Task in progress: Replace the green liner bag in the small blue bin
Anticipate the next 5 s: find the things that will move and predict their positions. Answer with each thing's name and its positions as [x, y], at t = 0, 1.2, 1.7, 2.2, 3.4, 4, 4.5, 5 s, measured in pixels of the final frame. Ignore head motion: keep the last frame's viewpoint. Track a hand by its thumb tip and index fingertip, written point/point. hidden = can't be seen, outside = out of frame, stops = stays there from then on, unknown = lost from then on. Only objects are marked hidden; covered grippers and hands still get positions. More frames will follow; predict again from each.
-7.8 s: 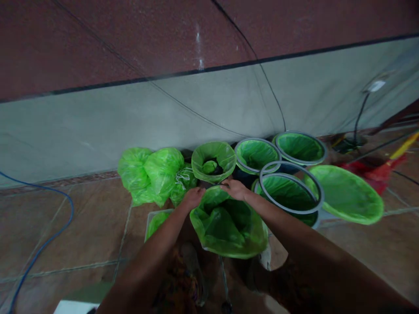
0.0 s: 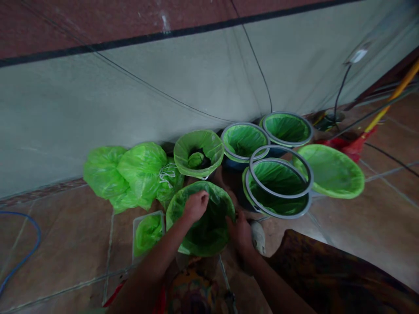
green liner bag: [201, 218] [203, 222] [202, 220] [206, 224] [209, 226] [205, 220] [207, 222] [207, 224]
small blue bin: [202, 221] [203, 224] [203, 224] [206, 227] [209, 228] [205, 223] [207, 225] [208, 226]
left hand: [207, 198]/[209, 198] [191, 193]/[189, 190] [174, 205]/[165, 198] [180, 204]/[173, 195] [200, 192]/[197, 188] [184, 190]/[179, 180] [188, 196]/[186, 194] [180, 208]/[180, 201]
right hand: [231, 216]/[237, 209] [221, 196]/[223, 193] [209, 189]/[210, 189] [226, 200]/[230, 194] [206, 190]/[205, 187] [224, 199]/[228, 196] [204, 188]/[203, 185] [212, 193]/[212, 188]

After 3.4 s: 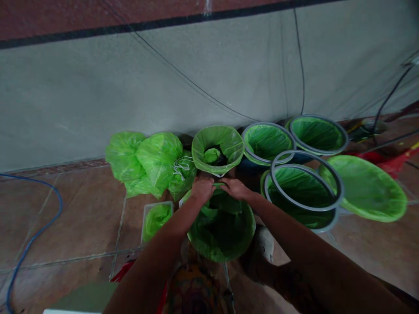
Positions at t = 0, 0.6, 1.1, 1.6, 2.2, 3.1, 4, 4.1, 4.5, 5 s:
green liner bag: [221, 223] [217, 216] [219, 219] [219, 220] [219, 221] [223, 212] [226, 212] stops
small blue bin: [221, 225] [217, 219] [219, 221] [219, 223] [220, 224] [222, 215] [226, 217] stops
grey plastic rim ring: [306, 181] [306, 181] [306, 181] [306, 181] [306, 181] [306, 181] [310, 180] [315, 180] [240, 235] [234, 219]
left hand: [215, 187]/[212, 183] [199, 183]/[195, 173] [201, 189]/[199, 187] [193, 200]/[192, 193] [203, 188]/[202, 188] [186, 197]/[179, 187] [174, 213]/[173, 208] [174, 211]/[172, 205] [198, 185]/[200, 190] [196, 194]/[201, 195]
right hand: [221, 186]/[219, 184] [238, 199]/[242, 196] [218, 184]/[217, 181] [226, 190]/[226, 185] [214, 186]/[213, 185] [242, 191]/[244, 190] [299, 205]/[292, 201] [304, 204]/[297, 199] [276, 295]/[252, 280] unknown

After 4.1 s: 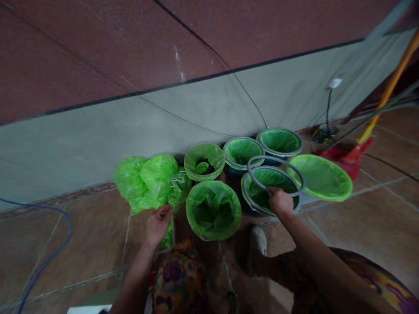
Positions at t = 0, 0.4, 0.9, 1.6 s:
grey plastic rim ring: [276, 176] [217, 217] [217, 212] [213, 209]
left hand: [172, 210]/[171, 208] [186, 186]/[189, 191] [187, 196]/[191, 197] [187, 205]/[186, 204]
right hand: [270, 195]/[267, 193] [244, 254]/[228, 247] unknown

